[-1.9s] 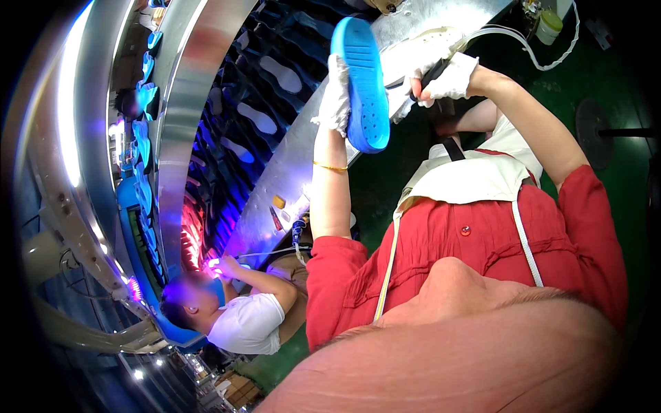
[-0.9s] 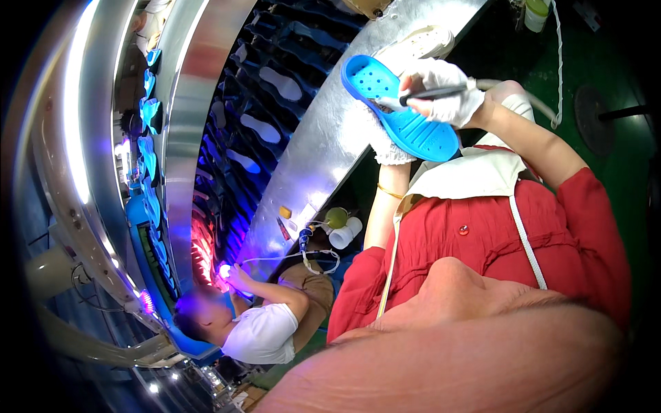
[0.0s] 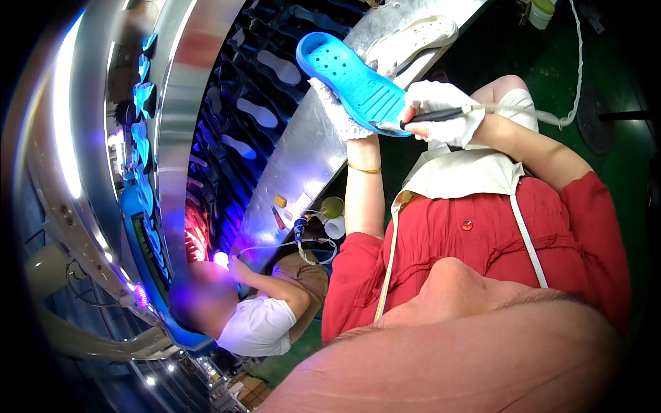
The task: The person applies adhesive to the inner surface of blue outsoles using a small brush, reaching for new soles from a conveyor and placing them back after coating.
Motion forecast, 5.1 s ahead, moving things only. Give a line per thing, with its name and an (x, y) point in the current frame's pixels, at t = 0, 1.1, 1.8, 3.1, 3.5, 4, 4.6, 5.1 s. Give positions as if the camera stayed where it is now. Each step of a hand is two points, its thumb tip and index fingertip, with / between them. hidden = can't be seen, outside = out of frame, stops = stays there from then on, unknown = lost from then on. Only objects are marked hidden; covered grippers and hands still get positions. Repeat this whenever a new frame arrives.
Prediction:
black glue brush with tube: (426, 119) (419, 99) (407, 97) (394, 84) (384, 73) (371, 15) (378, 58) (383, 91)
blue outsole: (356, 85) (334, 60) (345, 53) (345, 60) (350, 69) (356, 87) (352, 93) (294, 82)
left hand: (310, 86)/(340, 59) (305, 90)/(331, 59) (299, 70)/(340, 45) (313, 74)/(345, 49) (320, 88)/(347, 64) (322, 107)/(359, 75) (320, 118)/(350, 89) (261, 109)/(291, 76)
right hand: (411, 128)/(411, 120) (408, 117)/(404, 108) (401, 102)/(399, 99) (382, 84)/(383, 82) (366, 90)/(367, 84) (351, 32)/(355, 28) (374, 68)/(370, 66) (387, 98)/(372, 100)

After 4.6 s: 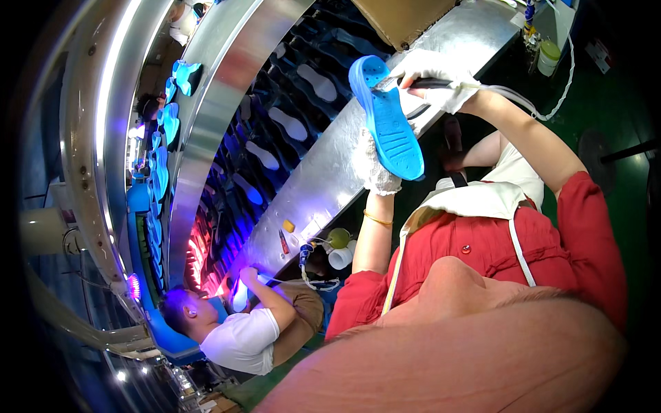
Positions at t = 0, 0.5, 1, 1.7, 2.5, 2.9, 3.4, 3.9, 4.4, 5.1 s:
black glue brush with tube: (418, 84) (422, 111) (442, 85) (425, 112) (412, 112) (410, 131) (424, 163) (418, 157) (411, 150) (402, 143)
blue outsole: (386, 118) (340, 96) (182, 71) (179, 84) (175, 114) stops
blue outsole: (170, 122) (170, 122) (170, 122) (168, 131) (402, 161) (398, 156) (392, 171) (370, 143) (323, 139) (355, 120)
left hand: (358, 134)/(385, 114) (311, 112)/(340, 90) (203, 45)/(185, 41) (144, 156)/(156, 151) (346, 149)/(385, 120) (341, 147)/(373, 120) (339, 151)/(378, 128) (343, 158)/(377, 130) (309, 151)/(335, 112) (329, 116)/(365, 106)
right hand: (413, 93)/(411, 90) (424, 118)/(412, 116) (436, 95)/(431, 87) (426, 119)/(422, 112) (394, 124)/(395, 116) (399, 143)/(395, 130) (418, 169)/(416, 161) (408, 160)/(410, 156) (392, 158)/(395, 155) (401, 159)/(401, 154)

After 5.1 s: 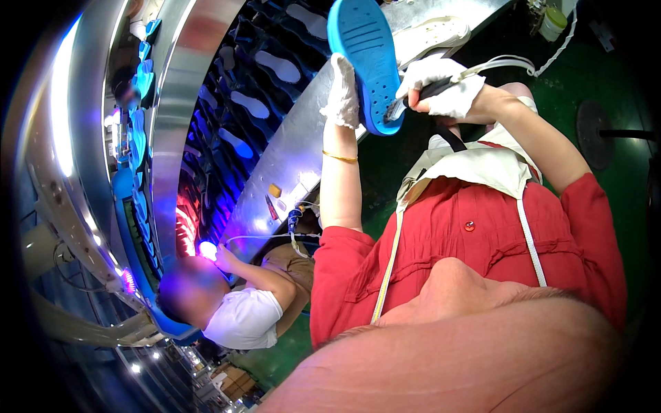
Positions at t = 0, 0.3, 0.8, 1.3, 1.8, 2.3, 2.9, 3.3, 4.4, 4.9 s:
black glue brush with tube: (423, 93) (420, 84) (428, 70) (436, 69) (424, 79) (428, 91) (426, 97) (421, 115) (423, 102) (408, 96)
blue outsole: (369, 64) (376, 70) (368, 74) (362, 86) (404, 97) (381, 84) (358, 79) (347, 62) (327, 56) (366, 52)
left hand: (336, 60)/(375, 51) (355, 44)/(377, 50) (343, 50)/(371, 55) (339, 92)/(360, 70) (369, 86)/(402, 67) (341, 81)/(368, 58) (316, 81)/(346, 55) (322, 93)/(348, 58) (297, 82)/(327, 49) (322, 55)/(359, 46)
right hand: (422, 110)/(422, 104) (418, 104)/(415, 99) (423, 88)/(420, 83) (421, 76)/(422, 70) (410, 81)/(406, 69) (416, 103)/(413, 91) (412, 107)/(411, 103) (409, 119)/(409, 112) (411, 117)/(408, 108) (411, 110)/(402, 106)

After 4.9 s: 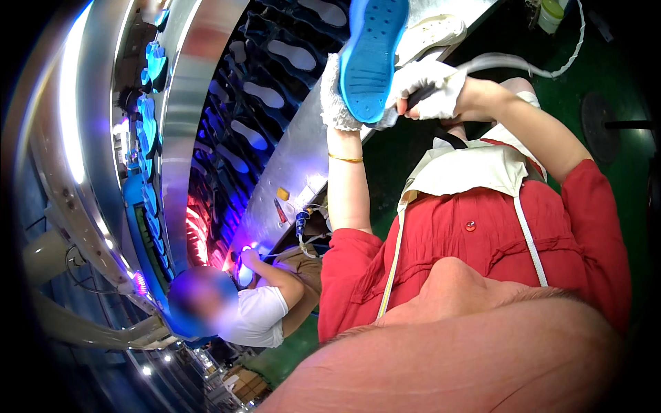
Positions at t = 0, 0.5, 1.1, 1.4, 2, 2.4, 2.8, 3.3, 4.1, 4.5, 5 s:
black glue brush with tube: (415, 99) (423, 69) (411, 70) (408, 59) outside (407, 50) (417, 64) (438, 51) (430, 63) (443, 69) (404, 98)
blue outsole: (372, 54) (392, 65) (364, 54) (369, 63) (367, 84) (351, 85) (288, 76) (149, 44) (142, 108) stops
blue outsole: (148, 122) (148, 122) (148, 122) (148, 122) (148, 122) (148, 122) (148, 122) (148, 122) (227, 136) (386, 150) (406, 120)
left hand: (328, 58)/(365, 49) (359, 52)/(372, 51) (331, 70)/(364, 47) (337, 81)/(366, 60) (330, 103)/(372, 70) (324, 109)/(354, 78) (256, 98)/(294, 62) (162, 43)/(152, 38) (143, 167)/(161, 159) (329, 125)/(393, 98) (347, 114)/(381, 81)
right hand: (418, 113)/(409, 110) (421, 91)/(413, 87) (399, 82)/(401, 80) (388, 78)/(390, 76) (362, 17)/(365, 12) (392, 74)/(386, 66) (416, 74)/(404, 73) (422, 70)/(419, 59) (419, 74)/(414, 65) (424, 78)/(424, 68) (390, 102)/(386, 89)

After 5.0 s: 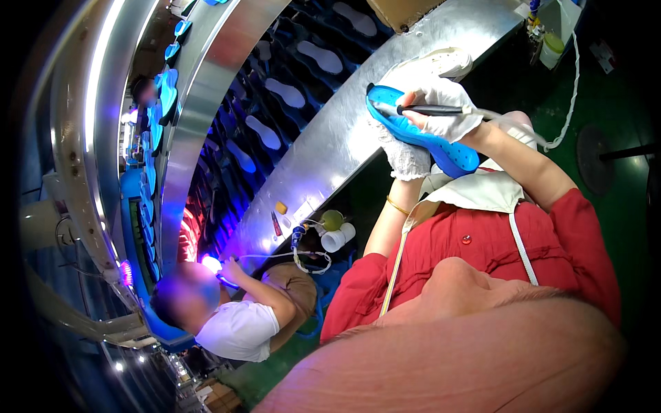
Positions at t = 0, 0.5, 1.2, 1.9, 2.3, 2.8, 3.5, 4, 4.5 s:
black glue brush with tube: (423, 109) (427, 129) (439, 133) (431, 126) (429, 123) (426, 126) (430, 99) (433, 101) (431, 109)
blue outsole: (421, 132) (405, 140) (386, 121) (339, 109) (354, 96) (385, 93) (371, 99) (384, 125) (402, 125)
left hand: (368, 123)/(400, 98) (347, 130)/(379, 103) (354, 132)/(396, 103) (314, 133)/(354, 82) (318, 130)/(361, 78) (367, 73)/(387, 79) (347, 77)/(375, 81) (354, 118)/(382, 103) (366, 118)/(397, 96)
right hand: (411, 112)/(409, 101) (419, 137)/(418, 128) (428, 140)/(428, 133) (415, 129)/(419, 124) (423, 136)/(420, 128) (423, 138)/(419, 132) (423, 119)/(420, 111) (420, 107)/(420, 98) (416, 115)/(414, 103)

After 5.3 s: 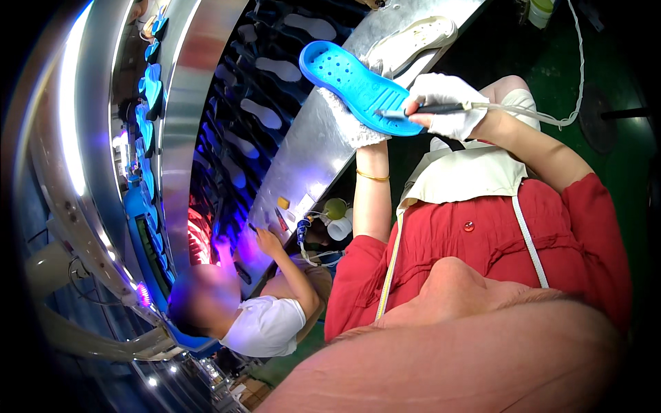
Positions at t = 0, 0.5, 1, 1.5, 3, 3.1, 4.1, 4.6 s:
black glue brush with tube: (426, 109) (424, 105) (419, 101) (424, 121) (414, 77) (409, 78) (373, 35) (388, 72)
blue outsole: (360, 90) (349, 76) (335, 70) (328, 69) (367, 73) (361, 75) (364, 101) (356, 104)
left hand: (324, 91)/(348, 67) (328, 104)/(350, 70) (318, 100)/(337, 67) (300, 96)/(328, 62) (328, 80)/(363, 67) (321, 83)/(359, 64) (330, 119)/(368, 87) (321, 123)/(353, 94)
right hand: (416, 120)/(415, 111) (412, 112)/(410, 106) (407, 116)/(402, 111) (413, 133)/(414, 127) (404, 96)/(402, 88) (397, 95)/(396, 87) (363, 50)/(358, 40) (385, 83)/(374, 77)

